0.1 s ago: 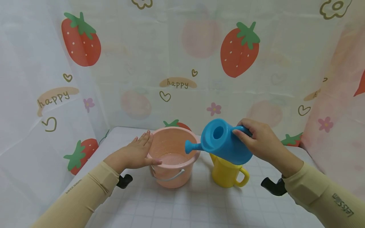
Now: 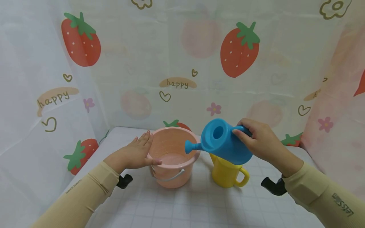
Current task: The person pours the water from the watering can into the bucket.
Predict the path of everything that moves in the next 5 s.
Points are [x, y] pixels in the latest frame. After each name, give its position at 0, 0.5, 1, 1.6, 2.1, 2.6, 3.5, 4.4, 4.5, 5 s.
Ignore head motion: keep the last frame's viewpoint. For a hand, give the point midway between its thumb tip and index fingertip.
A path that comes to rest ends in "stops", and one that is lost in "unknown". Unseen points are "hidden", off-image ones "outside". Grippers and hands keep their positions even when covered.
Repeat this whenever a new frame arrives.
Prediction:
blue watering can: [228, 142] [228, 141] [227, 140] [226, 139] [225, 138] [224, 137] [224, 137] stops
right hand: [228, 131] [228, 131] [227, 131] [226, 130] [225, 130] [223, 129] [223, 129] stops

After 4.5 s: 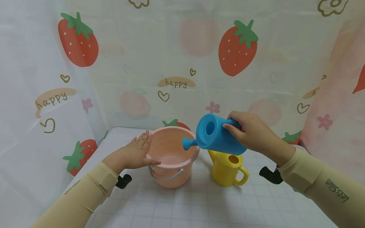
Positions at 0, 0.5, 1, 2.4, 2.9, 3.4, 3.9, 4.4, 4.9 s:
blue watering can: [221, 135] [220, 134] [219, 133] [215, 132] [213, 131] [212, 131] [210, 132] stops
right hand: [220, 127] [219, 127] [218, 127] [214, 127] [212, 127] [211, 128] [210, 129] [207, 130] [207, 133]

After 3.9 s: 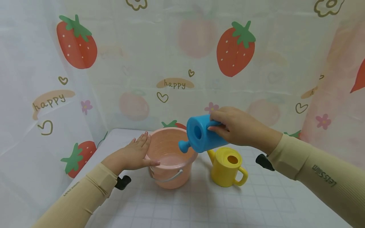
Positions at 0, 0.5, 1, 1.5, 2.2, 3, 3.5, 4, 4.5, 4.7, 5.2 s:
blue watering can: [208, 132] [206, 132] [206, 131] [205, 129] [206, 128] [211, 133] [222, 137] [223, 151] [229, 149] [236, 148] [274, 153]
right hand: [208, 130] [205, 131] [205, 134] [205, 135] [206, 136] [213, 131] [224, 130] [231, 140] [242, 141] [251, 141] [288, 151]

